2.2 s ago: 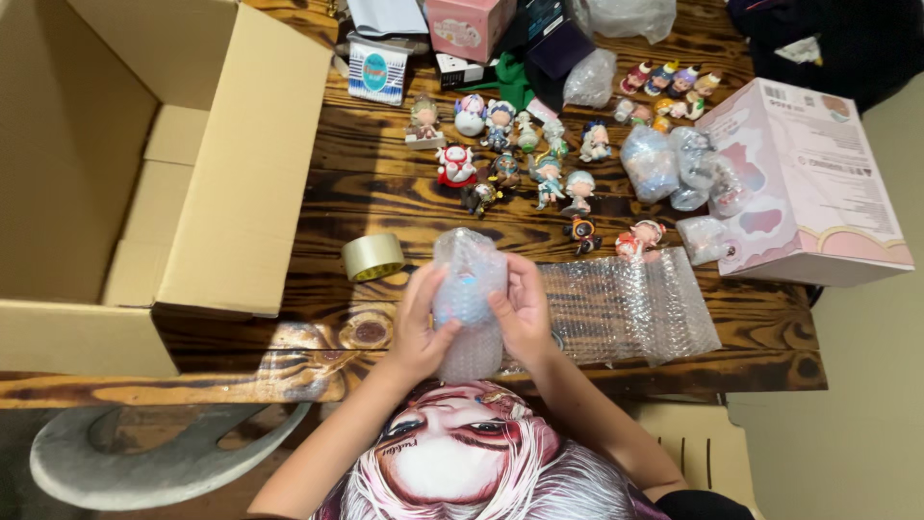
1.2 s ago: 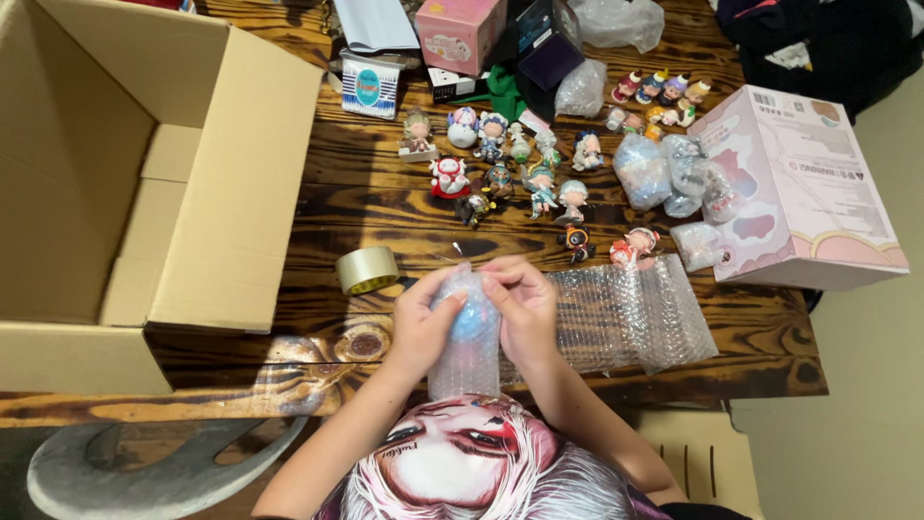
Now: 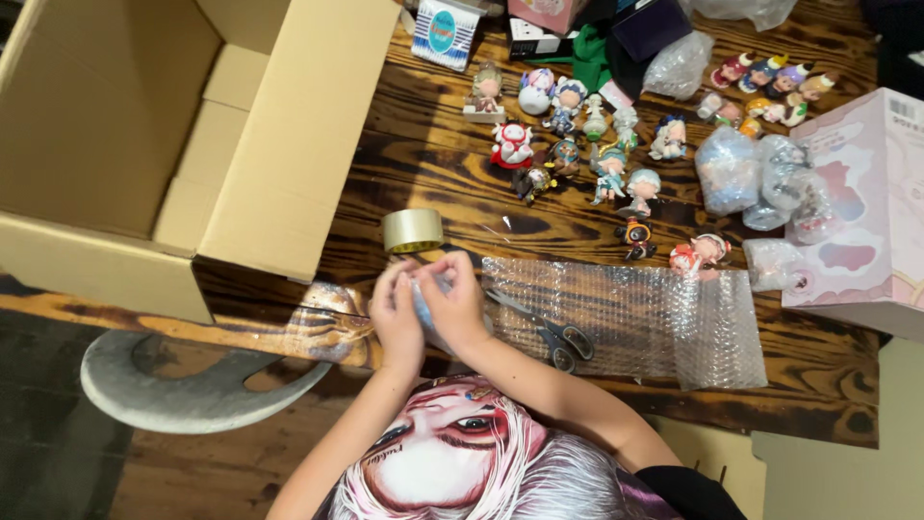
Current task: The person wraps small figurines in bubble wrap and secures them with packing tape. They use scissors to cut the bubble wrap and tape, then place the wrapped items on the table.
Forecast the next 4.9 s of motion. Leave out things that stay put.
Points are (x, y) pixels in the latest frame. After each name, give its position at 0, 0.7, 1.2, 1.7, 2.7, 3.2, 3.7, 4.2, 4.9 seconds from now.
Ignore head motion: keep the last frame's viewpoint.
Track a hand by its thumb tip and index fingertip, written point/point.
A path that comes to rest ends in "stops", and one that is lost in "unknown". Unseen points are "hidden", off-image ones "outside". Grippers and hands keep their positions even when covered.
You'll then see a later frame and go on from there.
blue and pink figurine in bubble wrap: (427, 306) (432, 294) (517, 295) (540, 335) (554, 365) (551, 361) (545, 370) (534, 373) (494, 368)
left hand: (404, 282)/(409, 273) (396, 292)/(410, 274) (498, 293)/(477, 230) (534, 319)/(534, 287) (579, 328)/(566, 324) (573, 315)/(561, 319) (581, 312)/(576, 252) (560, 298)/(579, 254) (499, 291)/(507, 254)
right hand: (423, 277)/(435, 271) (445, 336)/(477, 291) (570, 242)/(597, 207) (587, 332)/(619, 267) (587, 254)/(611, 263) (576, 351)/(586, 305) (585, 316)/(571, 326) (571, 300)/(575, 281) (506, 339)/(501, 276)

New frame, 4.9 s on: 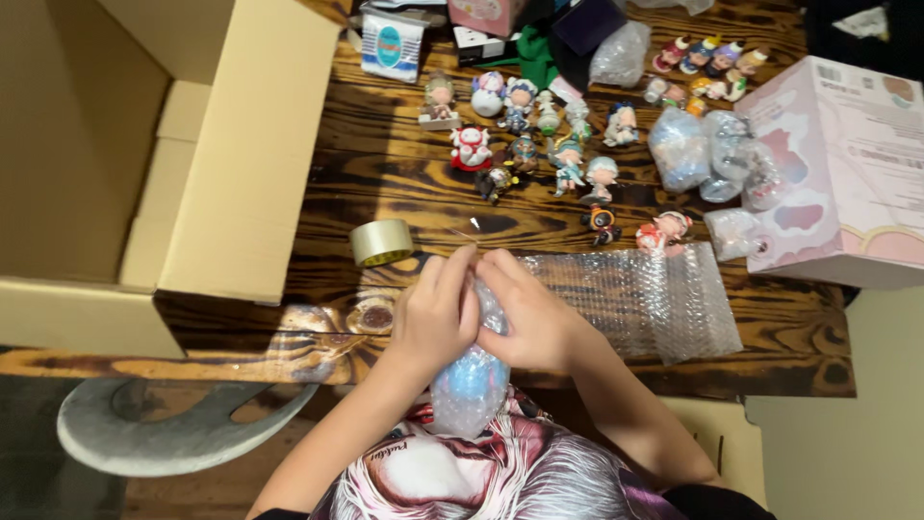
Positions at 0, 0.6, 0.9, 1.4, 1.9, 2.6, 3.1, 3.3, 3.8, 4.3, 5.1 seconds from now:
blue and pink figurine in bubble wrap: (471, 361) (386, 364) (355, 366) (366, 328) (347, 328) (310, 348) (272, 381) (273, 380) (269, 410) (278, 443) (374, 370)
roll of clear packing tape: (383, 243) (383, 243) (383, 243) (383, 243) (383, 243) (433, 290) (422, 359) (421, 354) (433, 352) (442, 351) (475, 302)
left hand: (467, 286)/(471, 249) (376, 325)/(352, 274) (330, 322)/(310, 286) (348, 297)/(334, 256) (323, 290)/(308, 247) (342, 255)/(378, 239) (403, 322)/(410, 327) (400, 313)/(405, 302) (366, 347)/(388, 325) (373, 389)/(364, 366) (329, 322)/(353, 314)
right hand: (480, 332)/(468, 271) (366, 276)/(354, 260) (464, 234)/(465, 228) (476, 238)/(489, 242) (465, 197)/(477, 201) (476, 255)/(477, 227) (451, 368)/(433, 334) (402, 369)/(392, 345) (329, 398)/(322, 384) (395, 312)/(344, 300) (446, 262)/(449, 276)

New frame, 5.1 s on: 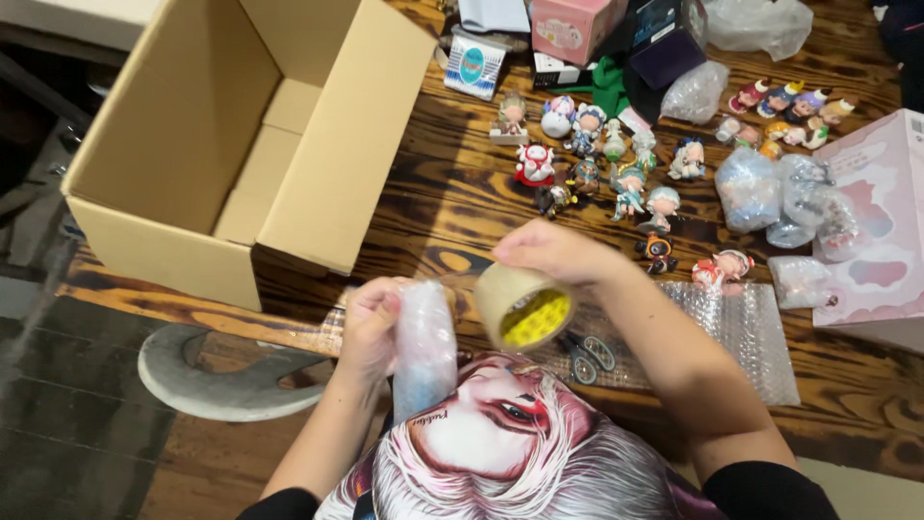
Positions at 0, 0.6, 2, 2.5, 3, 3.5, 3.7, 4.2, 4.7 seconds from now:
blue and pink figurine in bubble wrap: (424, 351) (403, 353) (444, 282) (437, 273) (434, 262) (434, 250) (434, 252) (430, 264) (448, 288)
roll of clear packing tape: (524, 306) (498, 354) (429, 243) stops
black-handled scissors: (580, 351) (580, 351) (566, 340) (547, 294) (515, 271) (555, 279) stops
left hand: (391, 299)/(412, 297) (356, 313)/(408, 314) (427, 293)/(432, 274) (431, 313)/(432, 288) (438, 317)/(443, 287) (435, 311)/(441, 283) (437, 314)/(441, 281) (442, 317)/(440, 276) (445, 284)/(441, 255)
right hand: (502, 262)/(502, 277) (455, 315)/(462, 324) (581, 366)/(591, 347) (582, 299)/(568, 311) (547, 261)/(542, 290) (564, 281)/(563, 288) (580, 286)/(575, 271) (440, 305)/(437, 264) (494, 250)/(488, 236)

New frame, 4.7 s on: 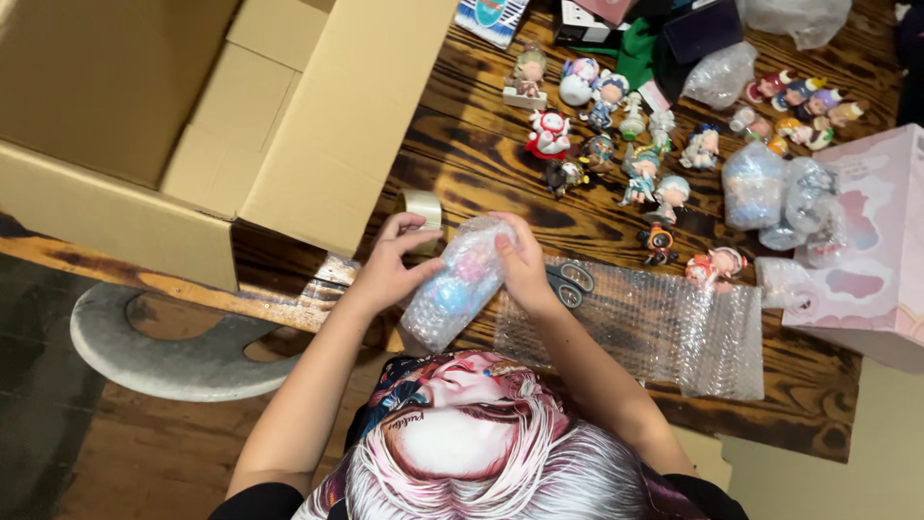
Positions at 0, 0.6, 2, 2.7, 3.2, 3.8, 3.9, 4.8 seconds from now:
blue and pink figurine in bubble wrap: (456, 285) (442, 301) (472, 369) stops
roll of clear packing tape: (422, 212) (424, 218) (474, 297) (468, 314) (475, 371) (492, 385) stops
left hand: (443, 268)/(441, 233) (439, 254)/(436, 231) (446, 317)/(430, 288) (438, 310)/(432, 303) (490, 409)/(455, 352) (516, 437)/(487, 378) (517, 438)/(486, 381) (520, 446)/(490, 385)
right hand: (499, 235)/(493, 218) (487, 264)/(482, 263) (493, 321)/(490, 309) (483, 341)/(477, 326) (535, 357)/(507, 327) (531, 377)/(531, 366) (535, 388)/(537, 372) (543, 387)/(546, 381)

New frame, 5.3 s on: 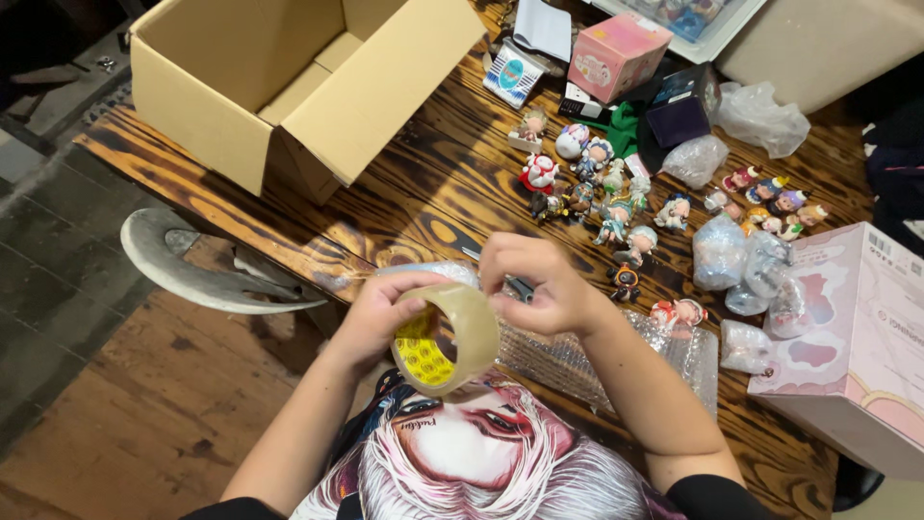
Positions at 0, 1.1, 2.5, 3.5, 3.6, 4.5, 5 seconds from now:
blue and pink figurine in bubble wrap: (430, 274) (445, 246) (456, 239) (483, 211) (486, 219) (512, 304) (519, 308)
roll of clear packing tape: (445, 338) (541, 345) (483, 290) (521, 300) (533, 312) (581, 404) (571, 413)
left hand: (422, 303)/(448, 290) (442, 260)/(422, 251) (456, 261)/(449, 209) (486, 257)/(483, 172) (491, 267)/(490, 191) (502, 281)/(511, 249) (502, 264)/(523, 283)
right hand: (494, 307)/(495, 293) (615, 337)/(628, 337) (540, 288)/(543, 289) (592, 287)/(590, 286) (619, 297)/(613, 300) (671, 385)/(663, 378) (719, 347)/(712, 346)

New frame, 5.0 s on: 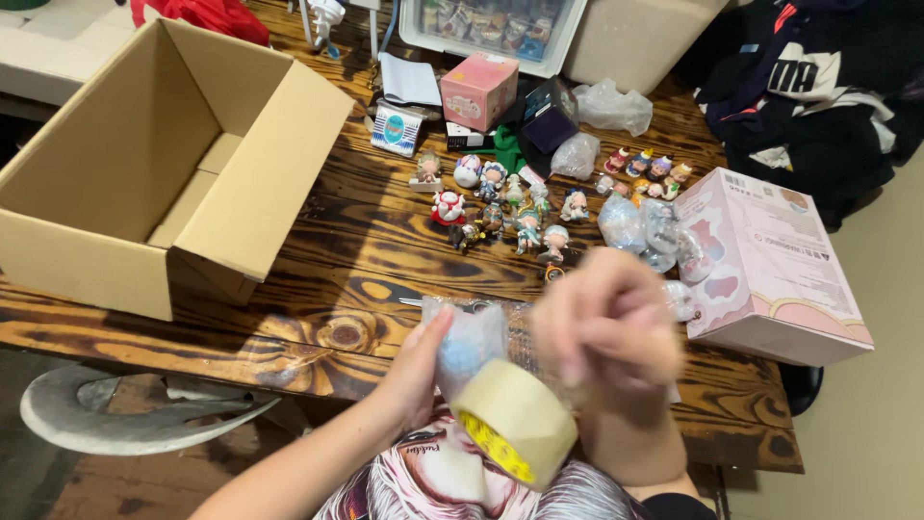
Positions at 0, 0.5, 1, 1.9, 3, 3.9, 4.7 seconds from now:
blue and pink figurine in bubble wrap: (469, 347) (452, 365) (417, 365) (392, 378) (393, 414) (404, 404) (385, 423)
roll of clear packing tape: (514, 423) (589, 447) (484, 402) hidden (469, 386) (469, 380) (444, 402)
left hand: (444, 313)/(469, 323) (476, 359)/(481, 332) (481, 362)/(493, 336) (458, 330)/(459, 325) (405, 381)/(428, 361) (398, 385)/(396, 366) (366, 454)/(395, 396)
right hand: (599, 329)/(599, 328) (616, 401)/(603, 397) (460, 389)/(470, 366) (428, 370)/(449, 321) (438, 358)/(436, 356) (465, 359)/(481, 363) (436, 377)/(437, 371)

